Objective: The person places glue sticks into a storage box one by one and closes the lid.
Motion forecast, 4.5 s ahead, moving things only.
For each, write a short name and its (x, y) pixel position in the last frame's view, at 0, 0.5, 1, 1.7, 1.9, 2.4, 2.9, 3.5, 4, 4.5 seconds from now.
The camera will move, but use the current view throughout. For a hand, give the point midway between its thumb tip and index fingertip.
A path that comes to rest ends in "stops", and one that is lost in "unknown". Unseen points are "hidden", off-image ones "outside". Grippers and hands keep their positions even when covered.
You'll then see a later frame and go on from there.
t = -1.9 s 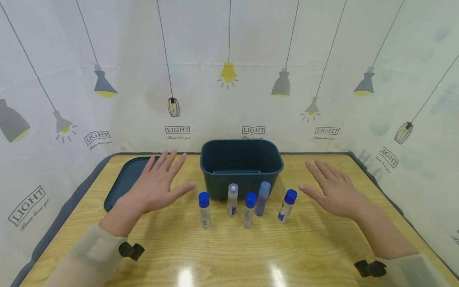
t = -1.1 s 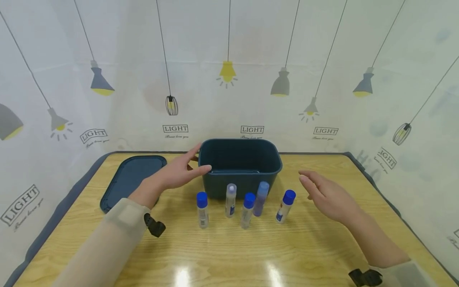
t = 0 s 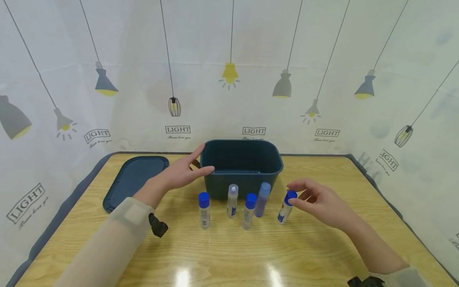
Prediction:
clear glue stick with blue cap: (287, 207) (289, 203) (301, 163) (256, 147) (248, 150) (234, 157) (226, 159) stops
right hand: (285, 193) (290, 188) (302, 148) (258, 132) (249, 138) (234, 146) (227, 150) (227, 149) (243, 141) (266, 168)

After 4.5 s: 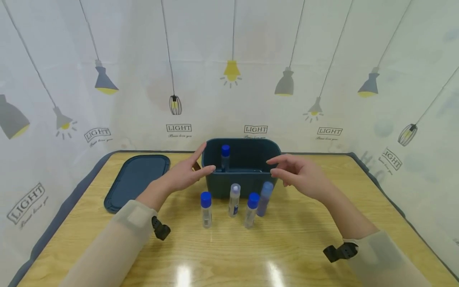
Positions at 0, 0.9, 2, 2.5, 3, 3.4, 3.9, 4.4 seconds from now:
translucent light blue glue stick: (265, 199) (265, 199) (271, 202) (278, 197) (285, 174) (275, 149) (252, 153) (248, 155)
right hand: (268, 167) (268, 186) (274, 190) (280, 184) (288, 160) (279, 136) (254, 140) (247, 144)

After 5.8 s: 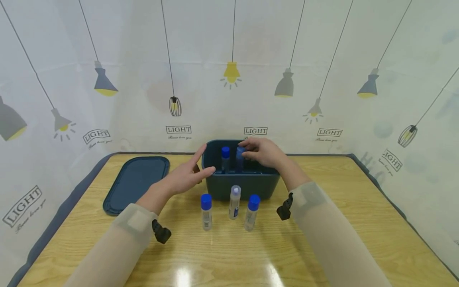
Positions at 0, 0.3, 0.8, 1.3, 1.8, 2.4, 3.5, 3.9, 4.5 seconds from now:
clear glue stick with blue cap: (252, 213) (252, 213) (252, 213) (252, 213) (252, 213) (252, 213) (252, 213) (253, 213) (268, 207)
right hand: (240, 150) (241, 149) (244, 140) (258, 138) (272, 163) (270, 191) (253, 200) (255, 201) (270, 194)

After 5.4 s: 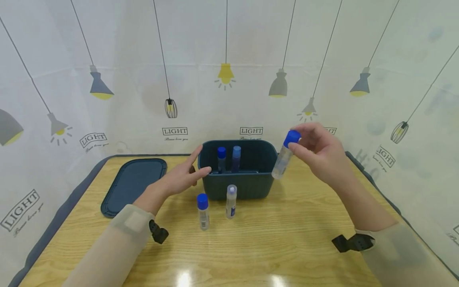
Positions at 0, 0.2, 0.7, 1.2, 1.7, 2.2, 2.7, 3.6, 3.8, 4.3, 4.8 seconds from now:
clear glue stick with blue cap: (285, 155) (281, 148) (263, 148) (256, 154) (252, 159) (252, 158) stops
right hand: (289, 140) (285, 133) (265, 134) (258, 142) (254, 151) (253, 150) (254, 148) (258, 144) (251, 157) (238, 183) (231, 189)

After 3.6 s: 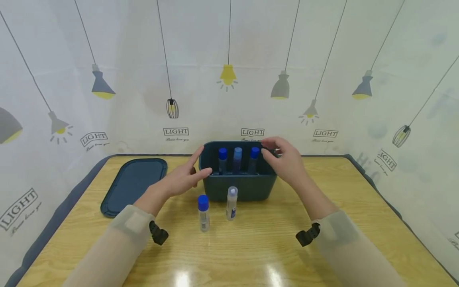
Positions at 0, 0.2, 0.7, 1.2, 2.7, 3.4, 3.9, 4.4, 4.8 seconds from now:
glue stick with clear white cap: (232, 203) (232, 203) (232, 203) (232, 203) (245, 169) (240, 163) (229, 162) (225, 165) (224, 167)
right hand: (260, 146) (253, 159) (239, 184) (232, 191) (252, 160) (243, 156) (229, 156) (224, 159) (225, 162)

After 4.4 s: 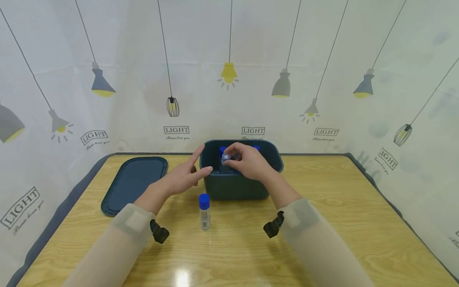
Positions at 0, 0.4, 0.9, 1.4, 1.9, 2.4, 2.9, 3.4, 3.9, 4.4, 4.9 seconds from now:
right hand: (225, 158) (225, 161) (226, 162) (225, 161) (225, 160) (226, 157) (228, 149) (226, 149) (209, 175) (206, 196) (205, 198)

